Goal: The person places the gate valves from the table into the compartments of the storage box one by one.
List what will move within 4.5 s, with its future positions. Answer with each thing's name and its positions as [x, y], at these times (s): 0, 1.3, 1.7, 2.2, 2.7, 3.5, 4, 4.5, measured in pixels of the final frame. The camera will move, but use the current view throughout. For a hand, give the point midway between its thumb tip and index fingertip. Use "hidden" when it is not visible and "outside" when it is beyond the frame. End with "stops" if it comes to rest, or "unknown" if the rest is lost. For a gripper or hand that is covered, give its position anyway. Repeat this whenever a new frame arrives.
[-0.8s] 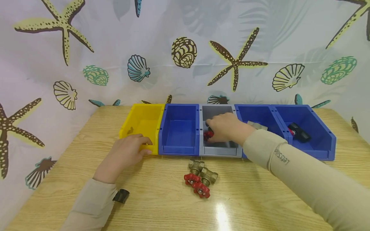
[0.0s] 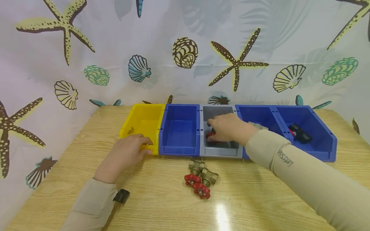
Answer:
right hand: [208, 131] [218, 129] [223, 134] [233, 138] [248, 139] [275, 136] [289, 133] [298, 135]

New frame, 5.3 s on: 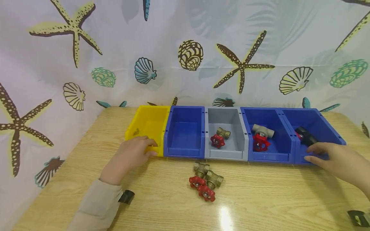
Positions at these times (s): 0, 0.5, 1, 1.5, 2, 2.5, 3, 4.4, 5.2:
left hand: [159, 149] [158, 147] [160, 144] [184, 155] [203, 169] [217, 180] [222, 184] [219, 186] [222, 184]

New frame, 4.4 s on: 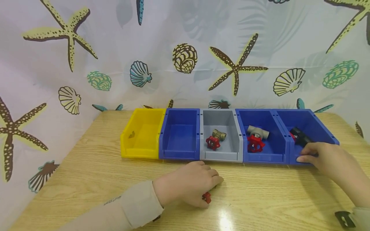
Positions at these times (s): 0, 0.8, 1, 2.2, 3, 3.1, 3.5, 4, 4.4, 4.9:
brass gate valve with red handwheel: [208, 191] [209, 190] [207, 189] [185, 171] [177, 149] [177, 146] [178, 139] [181, 138] [183, 136] [186, 135]
left hand: [215, 188] [217, 185] [216, 184] [194, 168] [187, 147] [186, 144] [187, 137] stops

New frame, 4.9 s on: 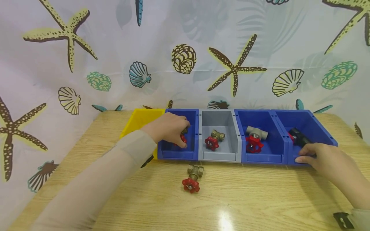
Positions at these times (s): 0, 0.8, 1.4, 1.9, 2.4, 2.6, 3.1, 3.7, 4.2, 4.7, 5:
brass gate valve with red handwheel: [184, 135] [184, 140] [179, 143] [181, 141] stops
left hand: [188, 136] [186, 143] [185, 144] [189, 138] [189, 136] [190, 136] [190, 139] [189, 154] [194, 169] [200, 176] [201, 177]

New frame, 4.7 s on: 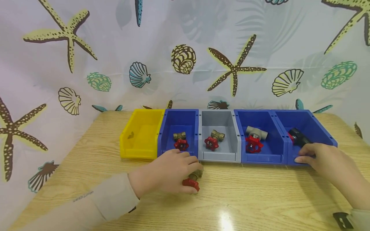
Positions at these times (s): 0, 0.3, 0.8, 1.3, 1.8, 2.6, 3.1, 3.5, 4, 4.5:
brass gate valve with red handwheel: [194, 178] [194, 178] [195, 180] [196, 183] [195, 185] [194, 186] [192, 189] [186, 188] [171, 183] [158, 177]
left hand: [200, 176] [201, 178] [202, 179] [203, 182] [201, 183] [201, 183] [200, 182] [195, 182] [182, 178] [169, 172]

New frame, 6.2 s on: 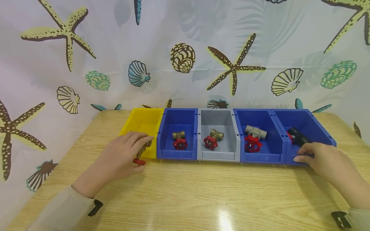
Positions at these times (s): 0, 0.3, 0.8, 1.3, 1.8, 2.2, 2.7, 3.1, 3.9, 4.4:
brass gate valve with red handwheel: [142, 153] [142, 149] [143, 142] [144, 136] [146, 132] [148, 131] [150, 132] stops
left hand: [152, 149] [152, 144] [153, 138] [154, 132] [155, 130] [156, 130] [158, 132] [157, 136] [157, 137] [157, 134]

